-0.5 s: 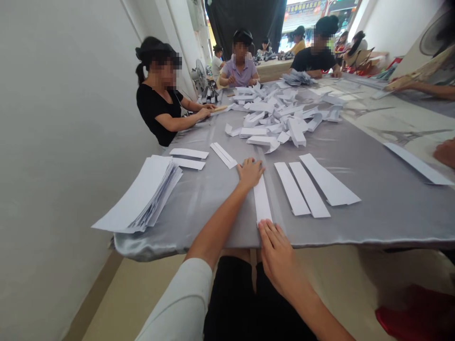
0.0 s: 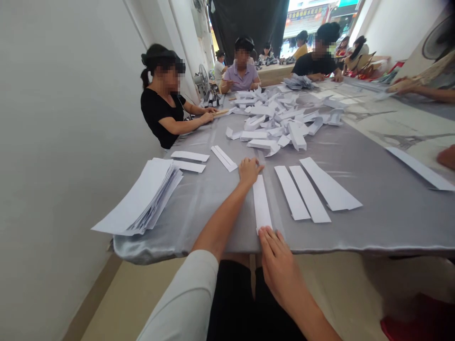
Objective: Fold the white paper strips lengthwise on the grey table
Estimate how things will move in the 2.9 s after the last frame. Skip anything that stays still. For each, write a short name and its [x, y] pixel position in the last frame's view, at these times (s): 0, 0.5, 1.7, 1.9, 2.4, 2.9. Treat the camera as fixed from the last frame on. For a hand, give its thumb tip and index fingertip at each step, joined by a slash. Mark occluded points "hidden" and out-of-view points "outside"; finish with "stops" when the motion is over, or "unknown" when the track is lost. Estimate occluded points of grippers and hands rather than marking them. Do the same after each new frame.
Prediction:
folded white paper strip: [262, 203] [263, 208] [296, 187] [292, 186] [293, 188] [294, 190]
wide unfolded white paper strip: [135, 196] [135, 196] [140, 193] [139, 193] [155, 194] [223, 196]
left hand: [263, 165]/[258, 164] [241, 172]/[241, 171] [157, 196]/[151, 180] [153, 193]/[151, 180] [156, 189]/[162, 175] [222, 184]/[217, 162]
right hand: [270, 253]/[260, 229] [271, 253]/[262, 232] [301, 221]/[297, 204] [301, 221]/[294, 203] [304, 214]/[298, 204] [247, 188]/[240, 191]

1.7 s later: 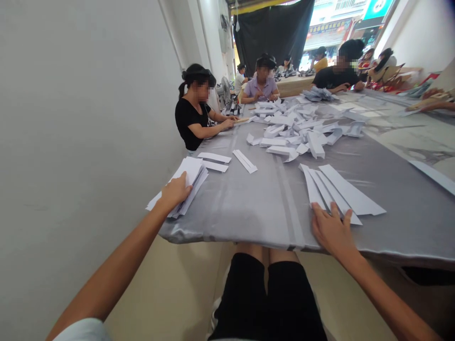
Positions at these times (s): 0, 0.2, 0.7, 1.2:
wide unfolded white paper strip: [178, 182] [178, 182] [196, 182] [250, 187]
left hand: [191, 186]/[186, 173] [189, 183]/[186, 172] [198, 178]/[201, 168] [250, 177]/[244, 160]
right hand: [316, 220]/[313, 205] [317, 220]/[311, 203] [320, 213]/[314, 205] [271, 183]/[262, 186]

